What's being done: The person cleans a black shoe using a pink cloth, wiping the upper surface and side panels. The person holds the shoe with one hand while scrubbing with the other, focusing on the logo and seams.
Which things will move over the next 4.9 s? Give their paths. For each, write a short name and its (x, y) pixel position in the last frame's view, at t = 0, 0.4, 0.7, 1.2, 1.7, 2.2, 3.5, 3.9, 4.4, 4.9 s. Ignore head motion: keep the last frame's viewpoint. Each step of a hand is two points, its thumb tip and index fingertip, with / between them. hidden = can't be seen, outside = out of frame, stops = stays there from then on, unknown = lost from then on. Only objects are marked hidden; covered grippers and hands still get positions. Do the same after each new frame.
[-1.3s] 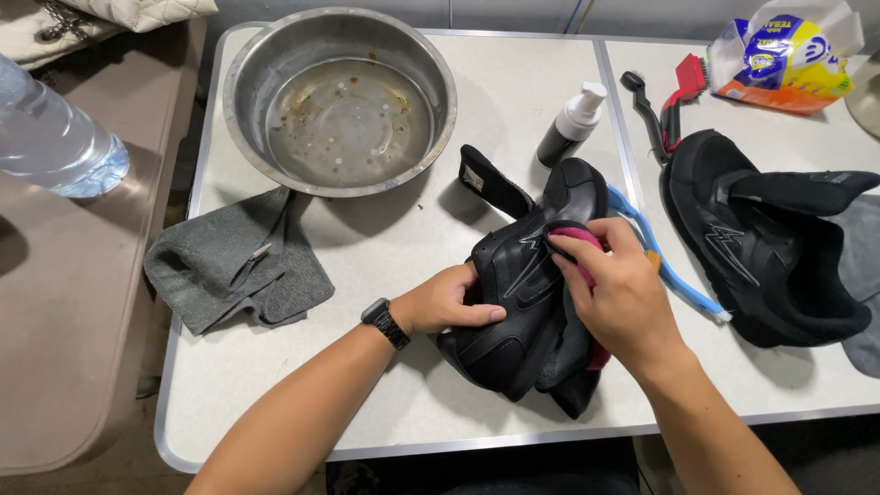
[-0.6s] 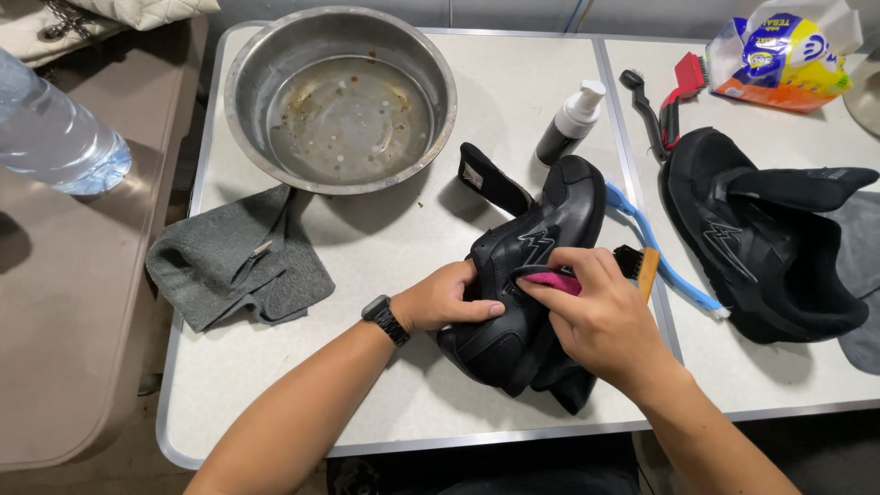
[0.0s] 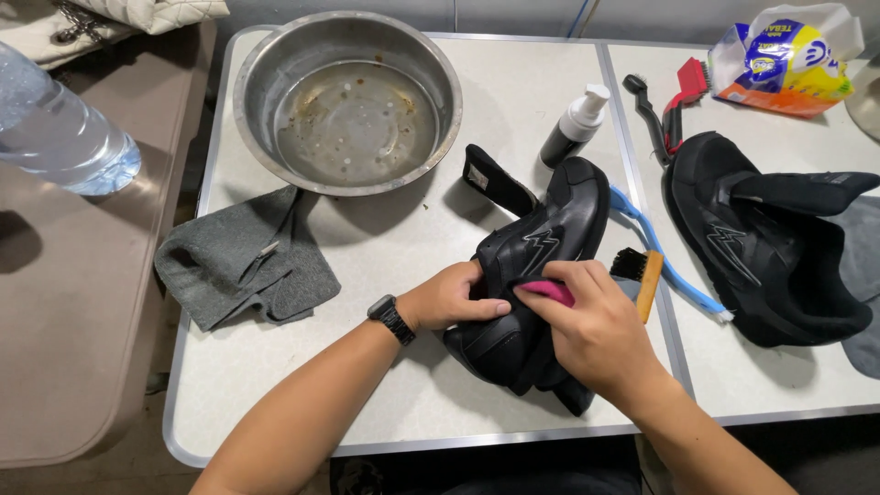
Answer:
black shoe with lightning logo: (531, 271) (533, 273) (532, 271) (531, 272) (532, 271) (532, 269) (526, 270) (524, 275) (516, 269) (473, 262)
pink and gray cloth: (562, 353) (574, 348) (568, 355) (575, 354) (580, 343) (585, 332) (585, 314) (579, 340) (581, 339) (569, 359)
left hand: (514, 306)/(526, 269) (517, 309)/(527, 275) (517, 306)/(528, 272) (514, 306)/(527, 269) (512, 304)/(526, 265) (516, 306)/(526, 259) (507, 326)/(529, 262) (479, 310)/(482, 291) (483, 335)/(414, 273) (450, 338)/(363, 267)
right hand: (554, 293)/(525, 298) (594, 262)/(563, 245) (559, 286)/(529, 290) (583, 257)/(547, 256) (571, 240)/(541, 216) (599, 250)/(561, 229) (605, 246)/(591, 177) (591, 298)/(577, 230) (581, 276)/(579, 210) (535, 310)/(504, 262)

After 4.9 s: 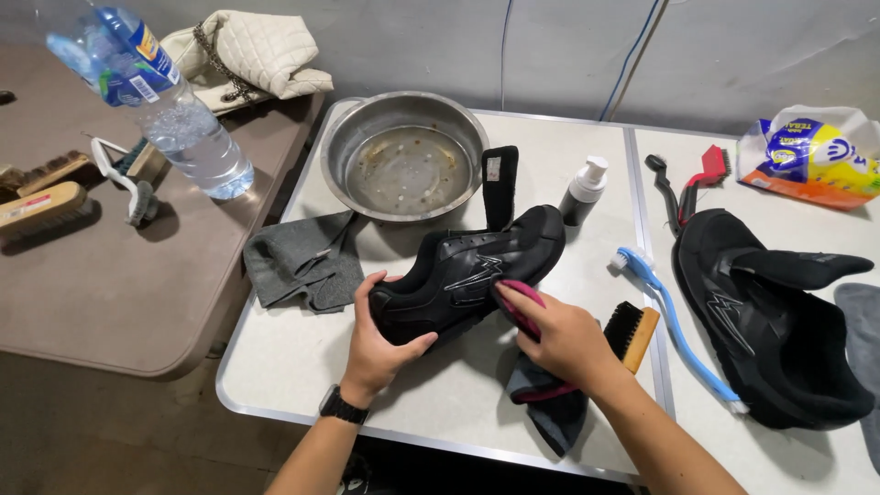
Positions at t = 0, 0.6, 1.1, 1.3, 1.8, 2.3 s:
pink and gray cloth: (543, 380) (535, 378) (518, 380) (522, 377) (517, 377) (541, 355)
right hand: (520, 333)/(496, 286) (506, 323)/(487, 277) (486, 329)/(461, 284) (502, 327)/(474, 281) (498, 331)/(465, 286) (541, 296)/(529, 246)

